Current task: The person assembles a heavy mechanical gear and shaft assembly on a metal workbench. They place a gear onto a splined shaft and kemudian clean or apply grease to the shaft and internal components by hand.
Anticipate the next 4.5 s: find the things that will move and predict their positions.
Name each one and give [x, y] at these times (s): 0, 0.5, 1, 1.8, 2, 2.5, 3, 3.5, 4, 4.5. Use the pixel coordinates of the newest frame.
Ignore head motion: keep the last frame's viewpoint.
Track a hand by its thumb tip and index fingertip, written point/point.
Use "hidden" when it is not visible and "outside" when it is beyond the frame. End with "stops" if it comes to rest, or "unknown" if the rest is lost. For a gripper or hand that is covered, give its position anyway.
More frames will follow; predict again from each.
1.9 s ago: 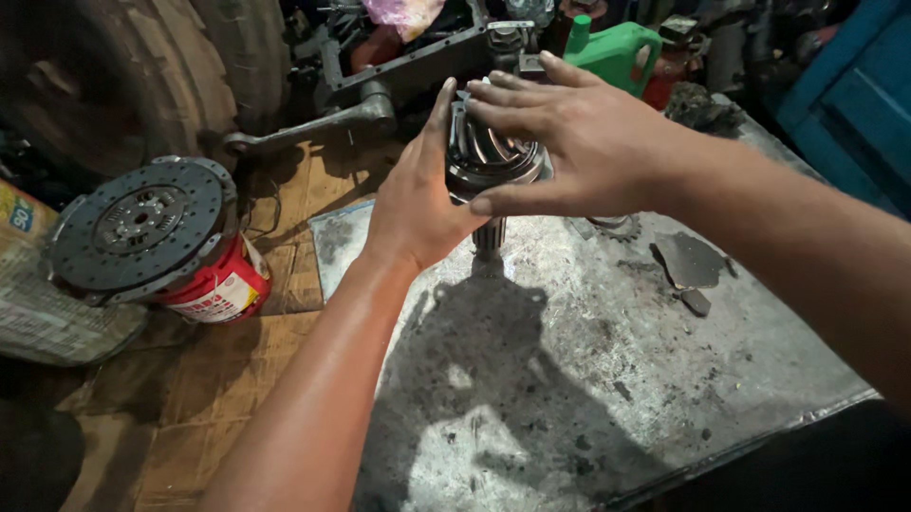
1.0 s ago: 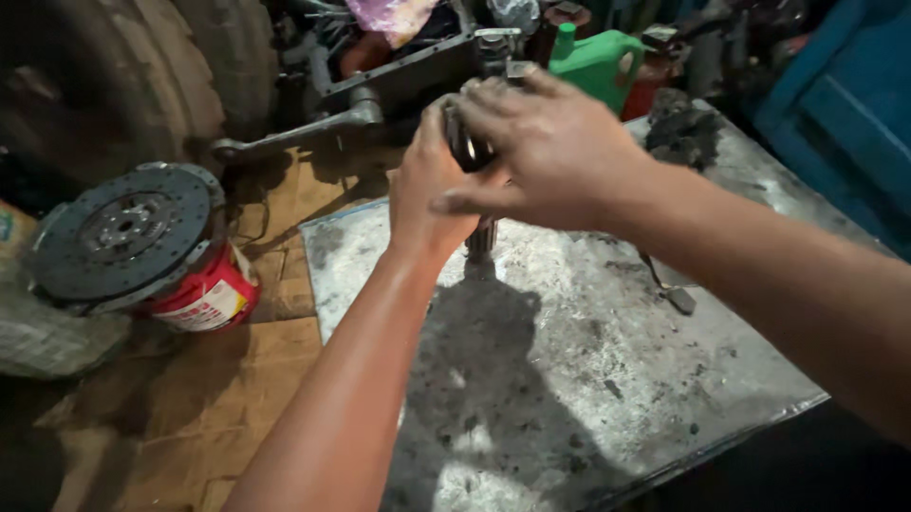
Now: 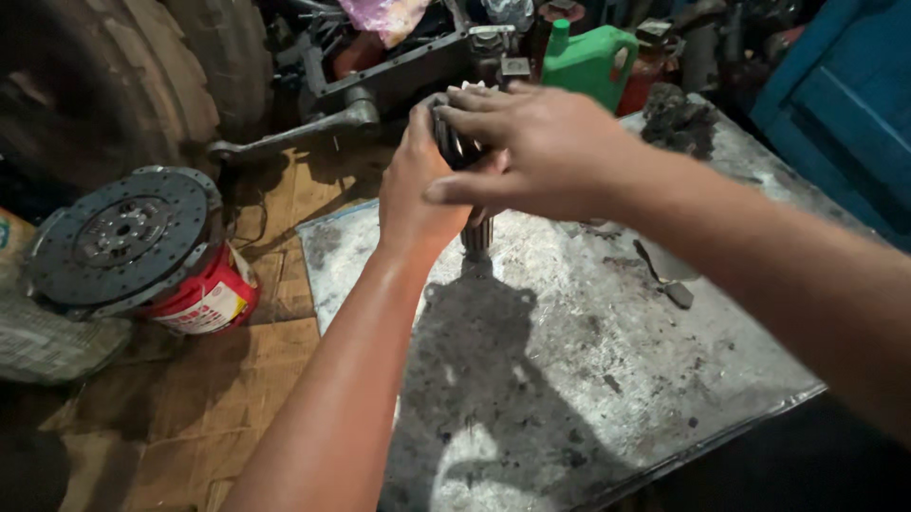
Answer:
steel pinion gear and shaft assembly with flanged housing: [475, 171] [467, 161] [472, 168] [485, 156] [487, 149] [484, 136] stops
left hand: [507, 154]/[438, 99] [505, 150]/[443, 92] [512, 152]/[442, 92] [512, 144]/[440, 59] [502, 125]/[455, 65] [528, 185]/[522, 174] [545, 202]/[524, 180] [548, 203]/[510, 181] [555, 224]/[481, 210] [535, 222]/[490, 189]
right hand: [445, 198]/[457, 102] [443, 188]/[461, 80] [443, 191]/[454, 84] [486, 323]/[436, 275] [493, 290]/[453, 245] [514, 234]/[511, 190] [518, 241]/[514, 196] [521, 237]/[524, 195] [511, 251]/[511, 220] [510, 230]/[516, 195]

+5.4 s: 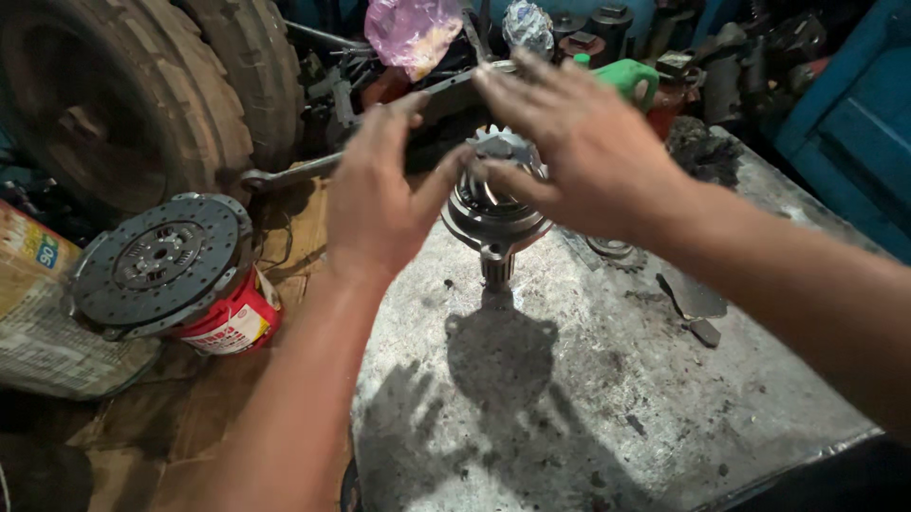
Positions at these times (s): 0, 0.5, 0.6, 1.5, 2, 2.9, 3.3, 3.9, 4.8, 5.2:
steel pinion gear and shaft assembly with flanged housing: [497, 208] [487, 207] [476, 203] [482, 209] [496, 211] [490, 263] [482, 255] [483, 261] [495, 268] [490, 271]
left hand: [470, 153]/[421, 109] [511, 231]/[454, 150] [513, 226]/[453, 151] [520, 261]/[491, 227] [511, 255]/[481, 236] [472, 309]/[455, 273] [479, 295]/[446, 259] [500, 301]/[458, 212] [494, 313]/[471, 224] [489, 315]/[472, 239]
right hand: [482, 170]/[483, 73] [480, 206]/[474, 128] [492, 199]/[472, 137] [545, 132]/[524, 133] [571, 154]/[554, 158] [525, 230]/[516, 215] [515, 242]/[508, 227] [506, 253]/[490, 213] [527, 311]/[514, 232] [525, 310]/[517, 234]

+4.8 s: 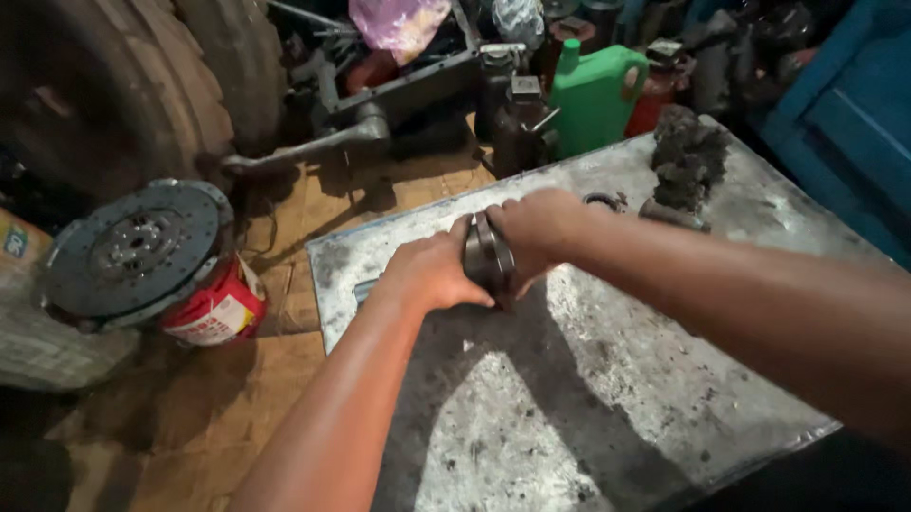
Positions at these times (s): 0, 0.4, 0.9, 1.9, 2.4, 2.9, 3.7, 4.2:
right hand: [517, 301]/[504, 221] [515, 299]/[507, 223] [513, 294]/[504, 217] [501, 256]/[492, 214] [494, 245]/[491, 223] [502, 288]/[493, 223] stops

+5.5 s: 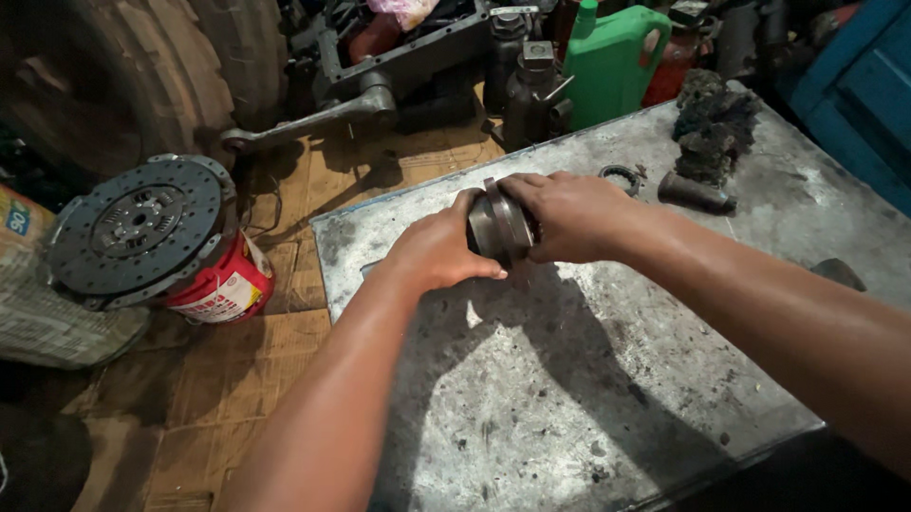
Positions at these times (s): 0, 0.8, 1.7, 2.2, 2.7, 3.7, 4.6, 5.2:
right hand: [537, 261]/[505, 182] [527, 272]/[501, 178] [525, 243]/[503, 178] [523, 244]/[501, 186] [513, 242]/[502, 177] [529, 257]/[504, 187] [521, 196]/[505, 178] [511, 202]/[504, 180]

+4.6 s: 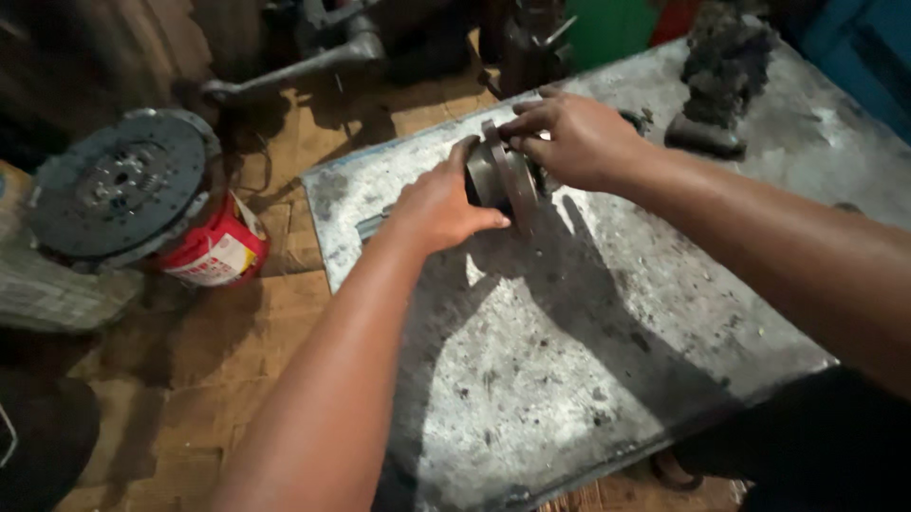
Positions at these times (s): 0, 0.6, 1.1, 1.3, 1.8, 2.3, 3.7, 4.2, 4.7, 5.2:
right hand: [523, 148]/[506, 130] [513, 155]/[505, 132] [535, 218]/[504, 129] [534, 217]/[507, 130] [525, 209]/[503, 131] [529, 218]/[501, 129] [529, 205]/[501, 132] [532, 206]/[497, 130] [525, 219]/[499, 135] [530, 214]/[506, 128]

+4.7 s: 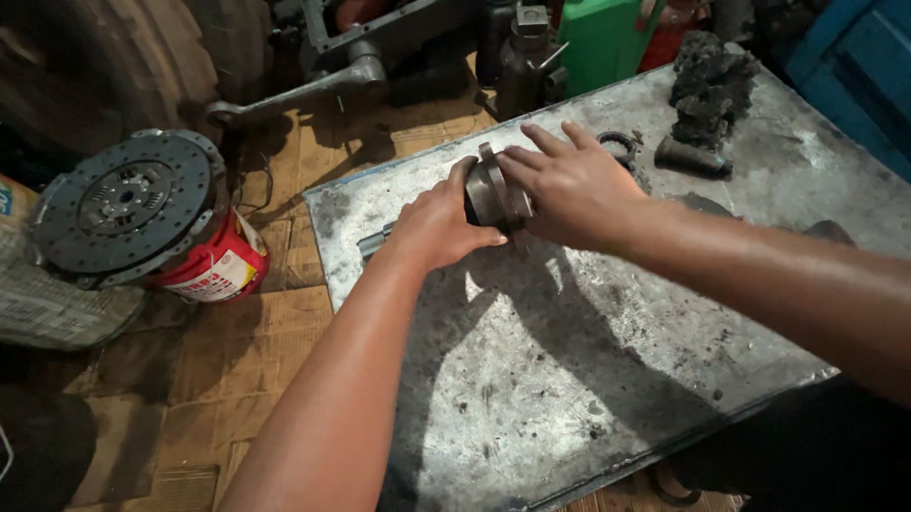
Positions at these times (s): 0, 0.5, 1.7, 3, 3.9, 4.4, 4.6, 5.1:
right hand: [526, 234]/[502, 154] [531, 229]/[508, 147] [520, 166]/[511, 145] [531, 232]/[511, 155] [538, 238]/[502, 158] [550, 261]/[519, 177] [546, 257]/[511, 172] [546, 253]/[503, 163]

